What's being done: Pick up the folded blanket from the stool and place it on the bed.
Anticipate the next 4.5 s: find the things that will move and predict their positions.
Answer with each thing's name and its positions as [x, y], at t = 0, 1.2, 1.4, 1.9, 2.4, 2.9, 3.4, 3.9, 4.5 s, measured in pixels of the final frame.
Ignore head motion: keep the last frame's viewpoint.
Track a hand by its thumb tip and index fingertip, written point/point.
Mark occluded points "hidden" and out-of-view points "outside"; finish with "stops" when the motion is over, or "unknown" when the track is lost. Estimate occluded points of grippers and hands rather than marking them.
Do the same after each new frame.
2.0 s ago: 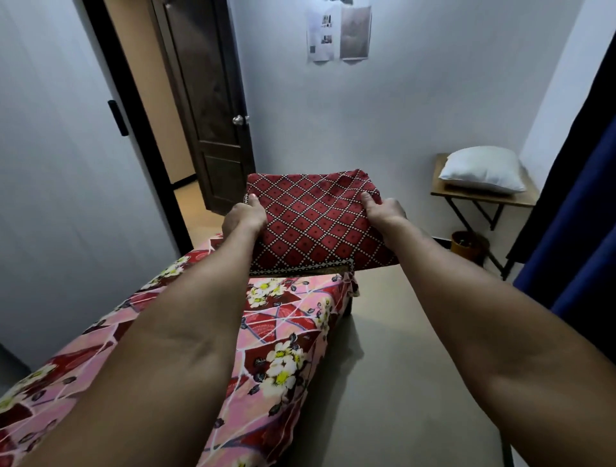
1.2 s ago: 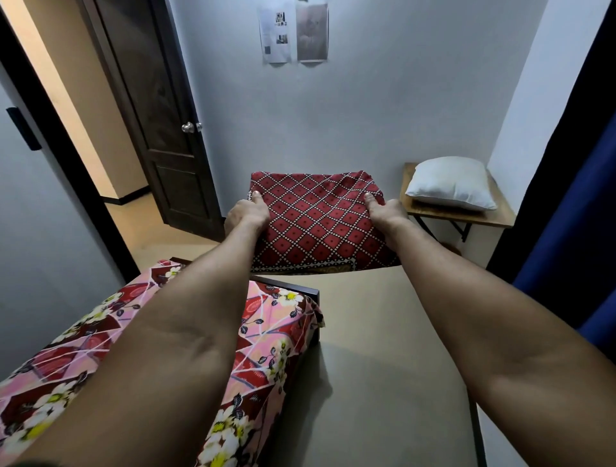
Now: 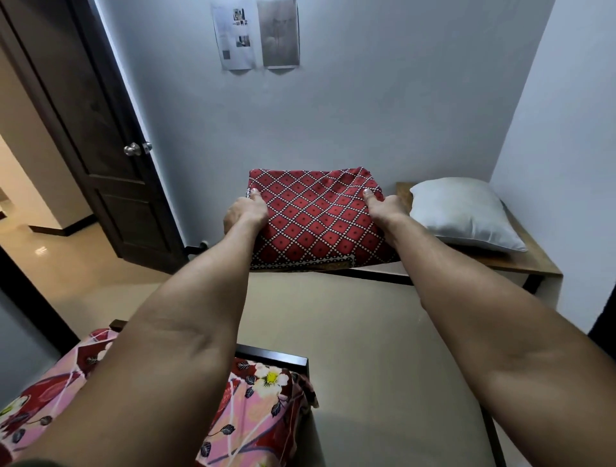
red patterned blanket: [316, 219] [285, 173] [272, 164] [254, 158] [244, 152] [210, 154] [157, 154] [103, 171] [52, 189]
left hand: [255, 191]/[246, 211] [241, 156]/[234, 174] [229, 148]/[222, 165] [216, 144]/[209, 161] [208, 139]/[203, 157] [172, 142]/[167, 160] [114, 143]/[112, 163] [59, 161]/[59, 186] [30, 174]/[33, 205]
right hand: [364, 187]/[372, 205] [312, 147]/[318, 160] [297, 140]/[303, 153] [275, 136]/[280, 149] [260, 130]/[264, 142] [224, 132]/[227, 144] [170, 130]/[175, 143] [110, 144]/[116, 160] [33, 158]/[33, 179]

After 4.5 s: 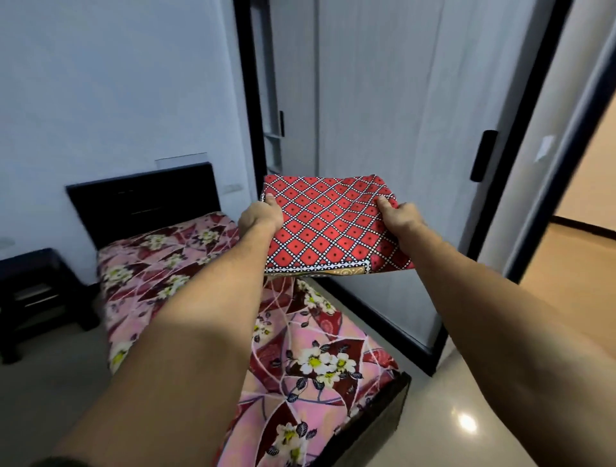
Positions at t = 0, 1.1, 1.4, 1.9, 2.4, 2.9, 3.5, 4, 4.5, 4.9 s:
red patterned blanket: [329, 224] [213, 250] [211, 259] [229, 271] [236, 287] [249, 313] [260, 358] [264, 371] [265, 375] [266, 377]
left hand: [270, 194]/[262, 216] [141, 237]/[138, 259] [142, 249]/[135, 271] [167, 265]/[161, 287] [177, 284]/[166, 301] [204, 304]/[190, 324] [222, 356]/[213, 372] [230, 368]/[221, 382] [237, 369]/[224, 371] [231, 374]/[221, 383]
right hand: [378, 194]/[384, 214] [250, 213]/[261, 230] [244, 224]/[256, 240] [257, 234]/[265, 250] [259, 252]/[268, 267] [273, 284]/[279, 297] [282, 331]/[289, 340] [284, 345]/[292, 354] [284, 355]/[292, 352] [286, 357]/[296, 360]

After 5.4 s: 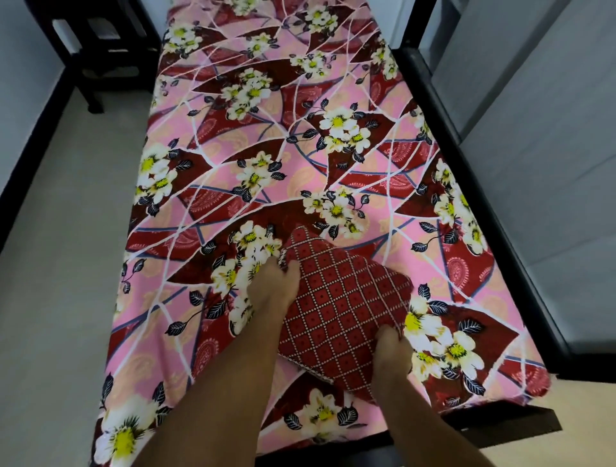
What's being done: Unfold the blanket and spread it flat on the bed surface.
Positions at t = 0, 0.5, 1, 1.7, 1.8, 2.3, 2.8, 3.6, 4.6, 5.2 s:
red patterned blanket: [340, 313] [333, 308] [327, 308] [333, 308] [331, 308] [293, 312] [251, 320] [262, 317] [281, 317] [284, 317]
left hand: [293, 258]/[283, 268] [337, 254]/[327, 228] [324, 282]/[312, 251] [335, 264]/[308, 254] [340, 250]/[308, 249] [259, 244]/[244, 248] [168, 297]/[150, 291] [277, 306]/[251, 279] [306, 339]/[285, 296] [297, 388]/[292, 312]
right hand: [381, 327]/[379, 330] [316, 359]/[322, 360] [389, 289]/[405, 294] [353, 295]/[369, 286] [347, 290]/[359, 285] [271, 296]/[263, 294] [284, 288]/[287, 286] [333, 311]/[377, 309] [365, 319]/[398, 313] [307, 379]/[311, 316]

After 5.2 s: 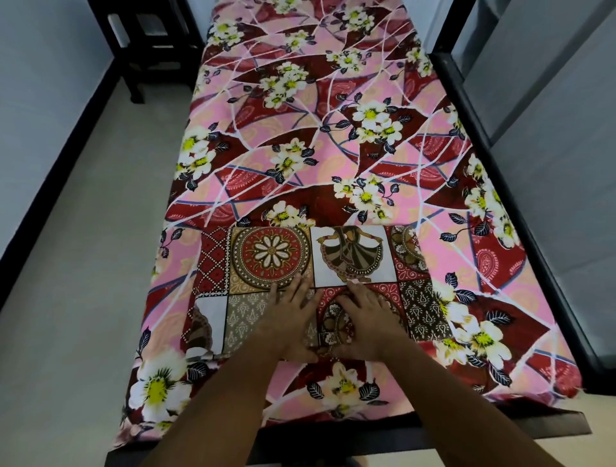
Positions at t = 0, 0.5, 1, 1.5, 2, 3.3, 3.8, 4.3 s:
red patterned blanket: [313, 289] [313, 291] [313, 294] [313, 291] [317, 294] [314, 280] [305, 236] [304, 248]
left hand: [322, 356]/[320, 285] [293, 359]/[305, 294] [280, 347]/[259, 303] [223, 316]/[202, 324] [242, 245]/[210, 237] [235, 207]/[230, 201] [226, 136]/[208, 126] [291, 224]/[275, 198]
right hand: [332, 348]/[338, 291] [344, 350]/[335, 310] [317, 353]/[318, 319] [310, 341]/[318, 316] [292, 346]/[309, 285] [398, 259]/[403, 242] [382, 156]/[393, 124] [353, 225]/[349, 209]

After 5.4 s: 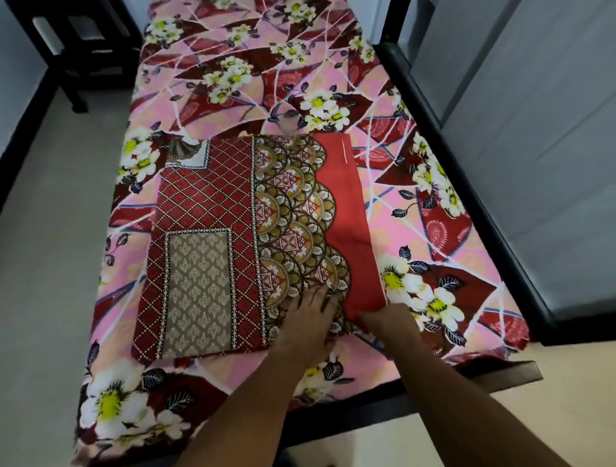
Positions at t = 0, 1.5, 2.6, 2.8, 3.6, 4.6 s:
red patterned blanket: [260, 246] [254, 246] [246, 236] [246, 228] [233, 223] [220, 230]
left hand: [336, 336]/[335, 289] [254, 253]/[255, 258] [181, 276]/[168, 255] [178, 269]/[171, 257] [156, 260]/[138, 242] [108, 286]/[74, 294]
right hand: [354, 316]/[375, 323] [299, 229]/[309, 228] [189, 202]/[203, 206] [163, 194]/[185, 197] [158, 213]/[172, 206] [122, 220]/[121, 217]

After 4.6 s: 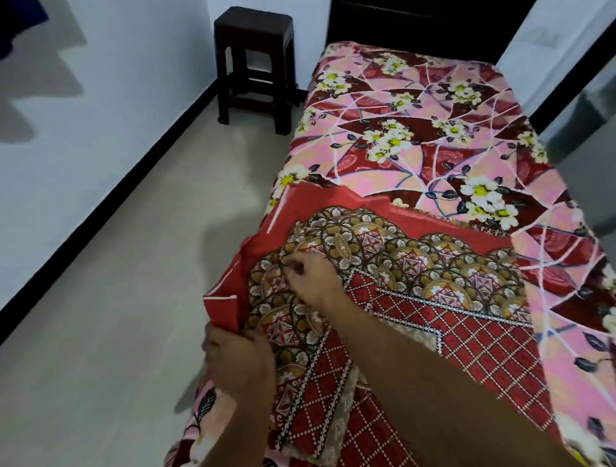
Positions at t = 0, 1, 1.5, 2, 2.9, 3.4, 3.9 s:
red patterned blanket: [385, 318] [386, 337] [424, 346] [480, 368] [460, 333] [425, 339] [424, 358]
left hand: [248, 334]/[215, 329] outside unknown
right hand: [289, 270]/[284, 263] [514, 327]/[519, 333] [576, 323]/[577, 324] outside [332, 271]/[362, 267] [275, 260]/[282, 264] [304, 275]/[303, 270]

